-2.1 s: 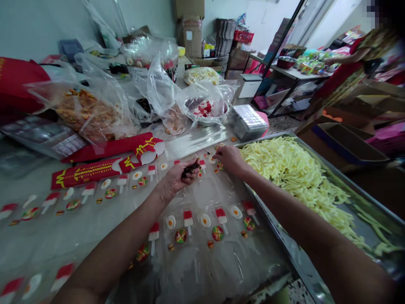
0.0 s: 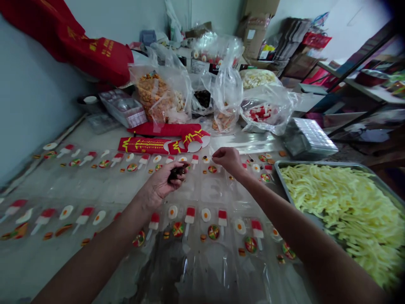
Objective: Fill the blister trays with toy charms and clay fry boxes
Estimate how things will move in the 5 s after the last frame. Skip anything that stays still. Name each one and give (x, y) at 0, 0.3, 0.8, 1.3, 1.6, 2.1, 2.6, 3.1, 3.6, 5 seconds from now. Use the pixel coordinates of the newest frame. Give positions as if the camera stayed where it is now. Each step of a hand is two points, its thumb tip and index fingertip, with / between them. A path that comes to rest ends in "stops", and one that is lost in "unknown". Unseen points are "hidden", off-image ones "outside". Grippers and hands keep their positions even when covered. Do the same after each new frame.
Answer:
handful of dark brown toy charms: (177, 172) (169, 174) (163, 174) (157, 180) (103, 183) (82, 193) (100, 182) (95, 180) (67, 179) (39, 179)
left hand: (183, 166)/(185, 165) (177, 169)/(179, 165) (171, 165)/(171, 162) (162, 171)/(162, 172) (111, 176)/(108, 173) (90, 185)/(86, 181) (102, 170)/(99, 170) (94, 169)/(91, 171) (70, 167)/(65, 166) (45, 170)/(39, 166)
right hand: (214, 158)/(213, 157) (206, 159)/(202, 158) (186, 155)/(189, 156) (166, 166)/(168, 165) (155, 154)/(159, 155) (134, 161)/(138, 159) (92, 174)/(97, 170) (99, 161)/(105, 161) (105, 153)/(112, 154) (78, 156)/(85, 155)

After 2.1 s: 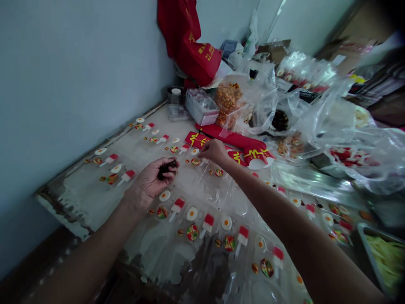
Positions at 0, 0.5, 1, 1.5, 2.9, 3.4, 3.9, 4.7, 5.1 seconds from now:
handful of dark brown toy charms: (166, 168) (178, 164) (173, 160) (156, 151) (135, 143) (139, 143) (125, 140) (100, 155) (97, 168)
left hand: (173, 164)/(173, 160) (182, 154)/(181, 153) (175, 151)/(173, 151) (161, 142)/(159, 141) (141, 138)/(139, 133) (144, 132)/(140, 131) (129, 131)/(125, 129) (103, 143)/(103, 142) (107, 157)/(106, 161)
right hand: (199, 155)/(202, 154) (184, 157)/(182, 154) (187, 147)/(189, 148) (178, 139)/(184, 141) (158, 133)/(161, 134) (141, 132)/(141, 133) (142, 119)/(144, 121) (136, 120)/(142, 122) (108, 164)/(106, 166)

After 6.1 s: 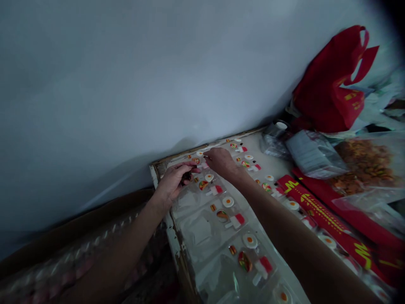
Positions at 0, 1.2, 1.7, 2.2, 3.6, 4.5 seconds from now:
handful of dark brown toy charms: (187, 177) (203, 183) (203, 204) (214, 216) (258, 250) (284, 270)
left hand: (194, 169)/(197, 165) (206, 170)/(208, 168) (199, 183)/(207, 190) (209, 196)/(221, 197) (259, 230)/(271, 233) (287, 252)/(298, 254)
right hand: (209, 158)/(205, 158) (215, 185)/(213, 182) (242, 213)/(244, 207) (238, 202)/(242, 201) (273, 259)/(273, 253) outside

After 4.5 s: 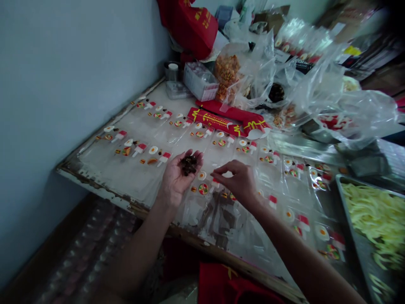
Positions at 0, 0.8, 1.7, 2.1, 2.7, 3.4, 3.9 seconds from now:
handful of dark brown toy charms: (188, 165) (214, 166) (231, 181) (248, 189) (262, 185) (282, 197) (289, 198)
left hand: (187, 155)/(190, 151) (211, 154)/(221, 149) (228, 168)/(239, 166) (250, 177)/(258, 177) (264, 173)/(273, 173) (287, 188)/(295, 191) (296, 190)/(305, 191)
right hand: (213, 172)/(215, 172) (221, 176)/(216, 174) (248, 186)/(243, 183) (263, 199)/(257, 196) (269, 194)/(268, 195) (292, 199)/(288, 198) (305, 221)/(301, 218)

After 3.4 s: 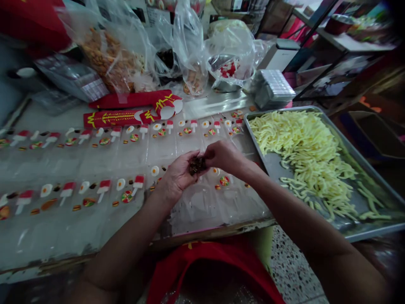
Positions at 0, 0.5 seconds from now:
handful of dark brown toy charms: (197, 165) (204, 161)
left hand: (199, 154)/(203, 154) (206, 152)/(213, 148)
right hand: (208, 161)/(206, 161) (226, 172)/(223, 172)

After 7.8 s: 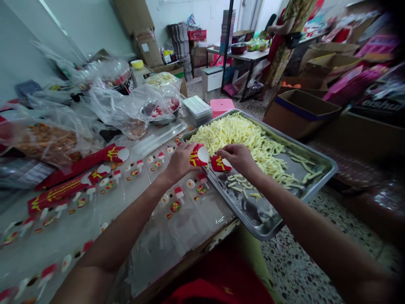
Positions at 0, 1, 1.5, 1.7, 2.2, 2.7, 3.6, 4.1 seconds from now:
stack of red fry boxes: (199, 155) (200, 149) (217, 139) (223, 142) (203, 144) (194, 163) (200, 170) (208, 175)
red fry box: hidden hidden (219, 143) (226, 145) (236, 144) stops
left hand: (203, 167)/(200, 144) (207, 160)/(200, 136) (219, 147)/(218, 132) (227, 149)/(226, 137) (211, 154)/(202, 134) (207, 175)/(198, 152) (214, 183)/(203, 159) (221, 189)/(209, 162)
right hand: (216, 153)/(217, 159) (213, 143)/(215, 145) (219, 142)/(218, 148) (223, 144)/(224, 147) (241, 141)/(244, 139) (257, 181)/(258, 183) (254, 188)/(251, 190) (243, 174)/(242, 173)

